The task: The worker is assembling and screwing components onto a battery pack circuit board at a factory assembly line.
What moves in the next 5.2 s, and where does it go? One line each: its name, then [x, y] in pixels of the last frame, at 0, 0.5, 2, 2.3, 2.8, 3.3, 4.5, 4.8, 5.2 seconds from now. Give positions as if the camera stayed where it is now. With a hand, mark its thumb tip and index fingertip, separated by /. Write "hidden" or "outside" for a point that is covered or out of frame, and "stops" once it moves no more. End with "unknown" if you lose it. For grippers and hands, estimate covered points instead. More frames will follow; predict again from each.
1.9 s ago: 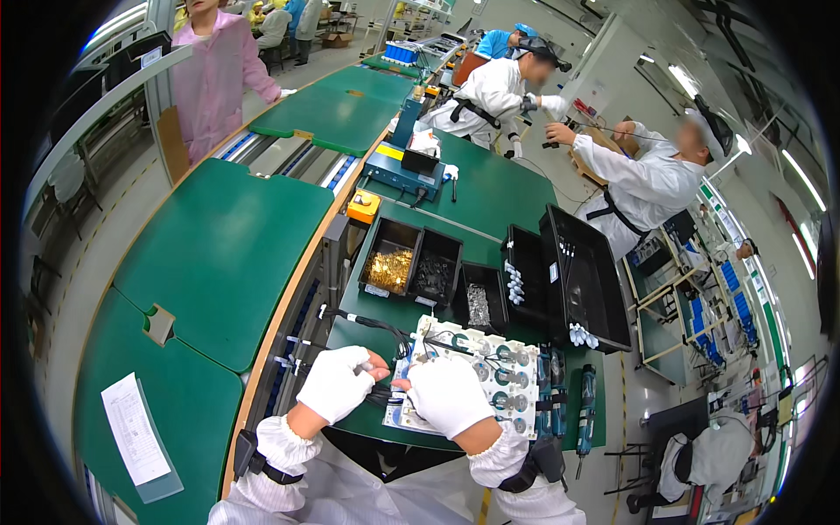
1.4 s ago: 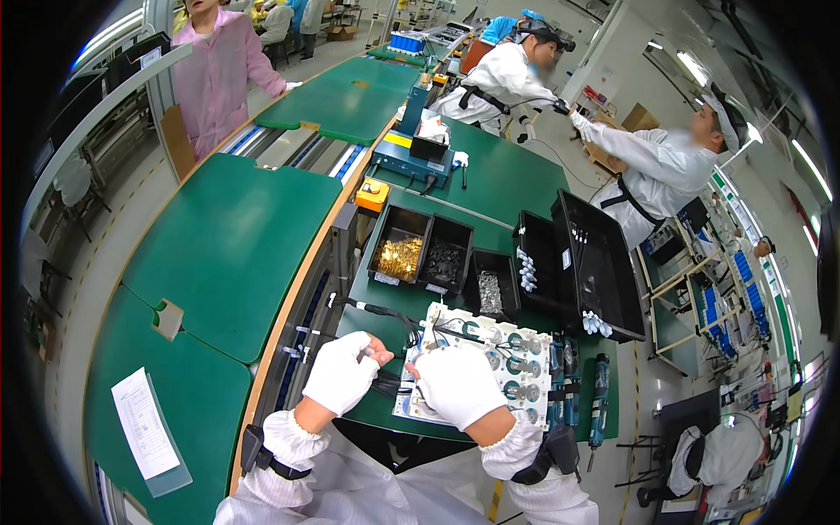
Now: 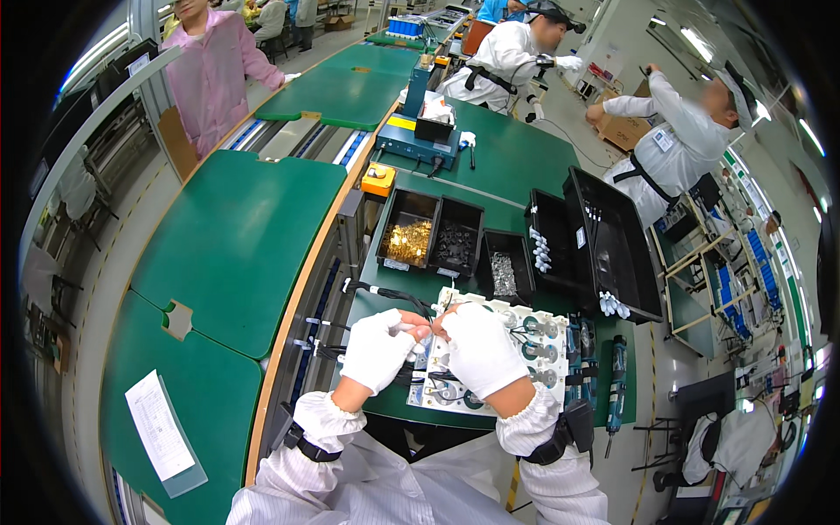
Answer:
black cable harness with white connectors: [420, 306] [419, 308] [442, 323] [435, 322] [420, 308] [405, 312] [410, 315] [407, 312] [414, 315]
left hand: [424, 329]/[422, 326] [424, 328]/[423, 325] [438, 326]/[441, 320] [436, 327]/[437, 316] [411, 241]/[409, 234] [407, 249]/[406, 245] [401, 241]/[402, 238] [399, 244]/[396, 242] [401, 287]/[401, 287]
right hand: [442, 338]/[442, 330] [446, 330]/[442, 320] [462, 333]/[466, 320] [450, 328]/[455, 317] [442, 327]/[439, 321] [423, 332]/[424, 329] [430, 303]/[438, 297] stops

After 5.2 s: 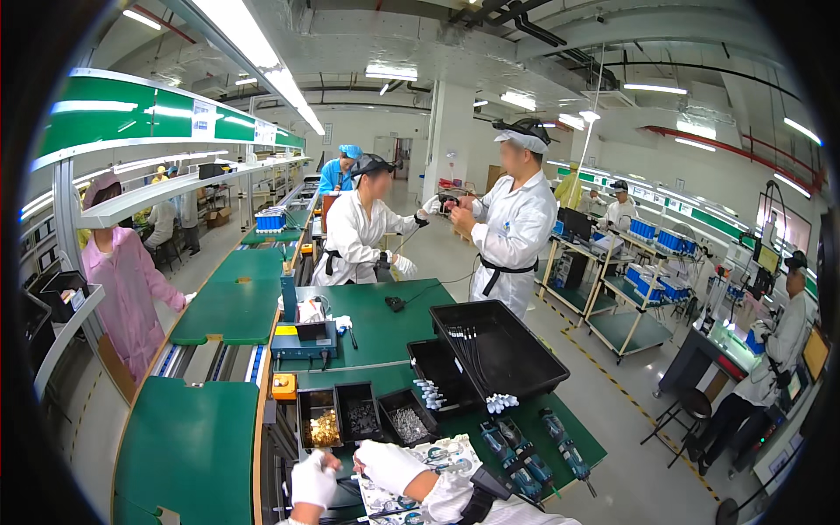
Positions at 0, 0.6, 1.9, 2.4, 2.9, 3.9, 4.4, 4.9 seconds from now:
black cable harness with white connectors: [349, 480] [351, 475] [344, 463] [354, 468] [364, 475] [345, 483] stops
left hand: [331, 464]/[331, 464] [346, 475]/[342, 476] [335, 452]/[342, 460] [359, 462]/[352, 461] [361, 463]/[358, 463] [360, 426]/[358, 426] [364, 425]/[364, 422] [367, 410]/[364, 405]
right hand: [356, 467]/[360, 463] [358, 466]/[358, 462] [352, 460]/[344, 453] [358, 453]/[356, 446] [364, 459]/[358, 450] [358, 471]/[357, 469] [362, 468]/[365, 466] [357, 472]/[354, 463]

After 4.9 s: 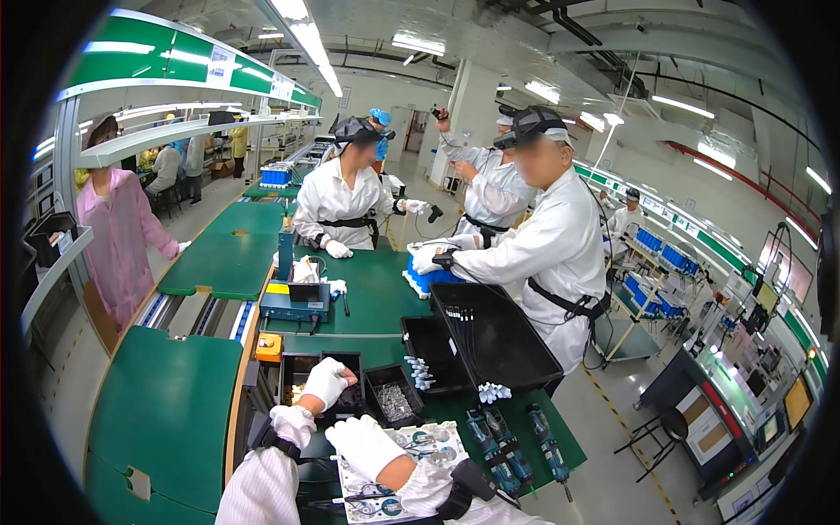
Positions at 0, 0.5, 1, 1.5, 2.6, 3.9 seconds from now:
left hand: [352, 382]/[349, 377] [271, 409]/[274, 412] [287, 474]/[290, 474] [292, 479]/[295, 480] [298, 488]/[301, 491] [310, 489]/[310, 488]
right hand: [336, 448]/[333, 439] [349, 393]/[364, 398] [405, 423]/[408, 417] [382, 395]/[379, 391] [373, 413]/[371, 397] [379, 398]/[380, 394]

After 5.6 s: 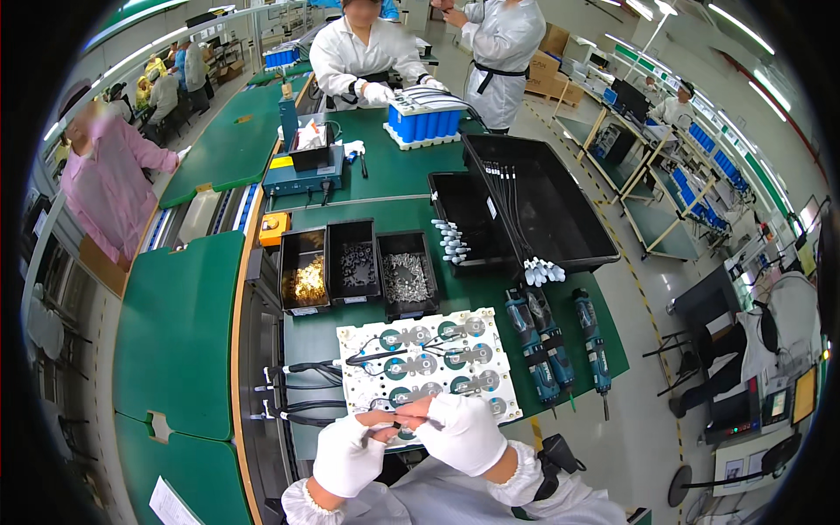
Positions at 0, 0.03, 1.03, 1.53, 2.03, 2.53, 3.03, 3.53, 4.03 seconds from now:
teal electric screwdriver with green bit: [551, 339] [551, 339] [551, 339] [551, 339] [551, 339] [551, 339] [551, 339] [551, 339] [567, 370]
black cable harness with white connectors: [331, 364] [331, 364] [331, 364] [331, 364] [336, 356] [329, 355] [345, 354] [338, 354] [338, 357]
left hand: [389, 426]/[390, 416] [389, 427]/[389, 417] [384, 413]/[391, 397] [327, 356]/[328, 346] [346, 357]/[339, 351] [340, 357]/[337, 349] [340, 355]/[337, 350] [344, 361]/[338, 350] [352, 360]/[347, 348]
right hand: [410, 418]/[403, 410] [411, 415]/[404, 408] [419, 422]/[399, 411] [378, 365]/[377, 350] [365, 362]/[368, 348] [357, 365]/[362, 344] [372, 367]/[376, 351] [560, 362]/[575, 347] [603, 393]/[581, 392]

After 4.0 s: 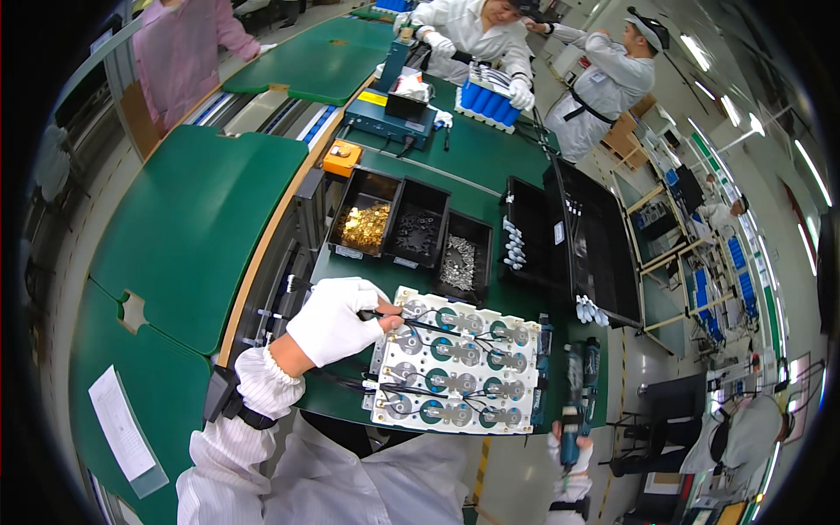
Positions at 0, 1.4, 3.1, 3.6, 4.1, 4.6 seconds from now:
teal electric screwdriver with green bit: [572, 407] [572, 252] [368, 161] [494, 200] [496, 208] [478, 182]
black cable harness with white connectors: [387, 316] [386, 319] hidden hidden [341, 315] [335, 309]
left hand: [399, 324]/[399, 310] [385, 319]/[390, 315] [336, 309]/[360, 291] [404, 363]/[399, 330] [417, 353]/[407, 325] [408, 353]/[403, 322]
right hand: [583, 440]/[563, 431] [537, 297]/[448, 271] [365, 308]/[376, 273] [431, 302]/[425, 272] [401, 287]/[410, 271] [388, 265]/[398, 251]

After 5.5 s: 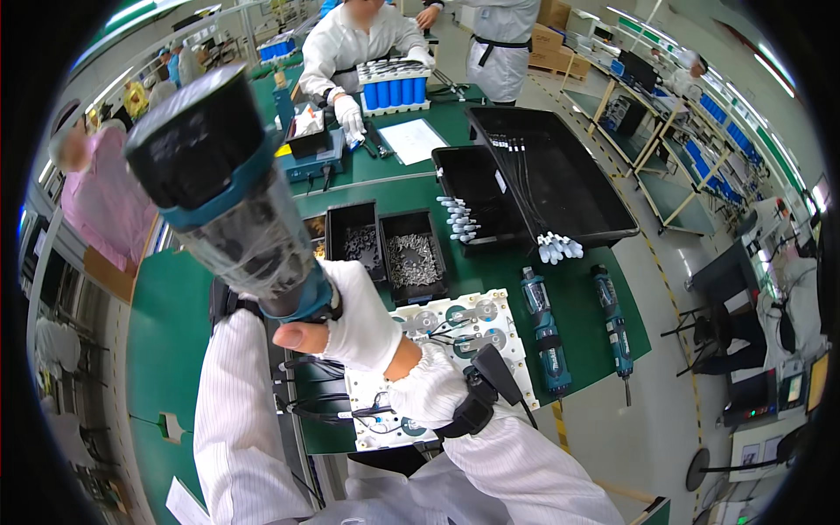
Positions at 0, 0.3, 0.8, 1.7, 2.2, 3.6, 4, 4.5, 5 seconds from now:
teal electric screwdriver with green bit: [249, 230] [261, 246] [655, 272] [561, 335] stops
left hand: [272, 257]/[269, 244] [259, 242]/[257, 228] [370, 277]/[364, 265] [361, 263]/[361, 264] [357, 261]/[364, 257] [398, 468]/[386, 461] [390, 470]/[386, 465] [365, 464]/[376, 461] [375, 464]/[383, 464]
right hand: [272, 342]/[284, 300] [276, 364]/[277, 314] [657, 331]/[583, 239] [509, 274]/[518, 275] [419, 278]/[418, 270] [424, 469]/[405, 467] [433, 458]/[415, 451] [457, 361]/[452, 353] [455, 355]/[458, 351]

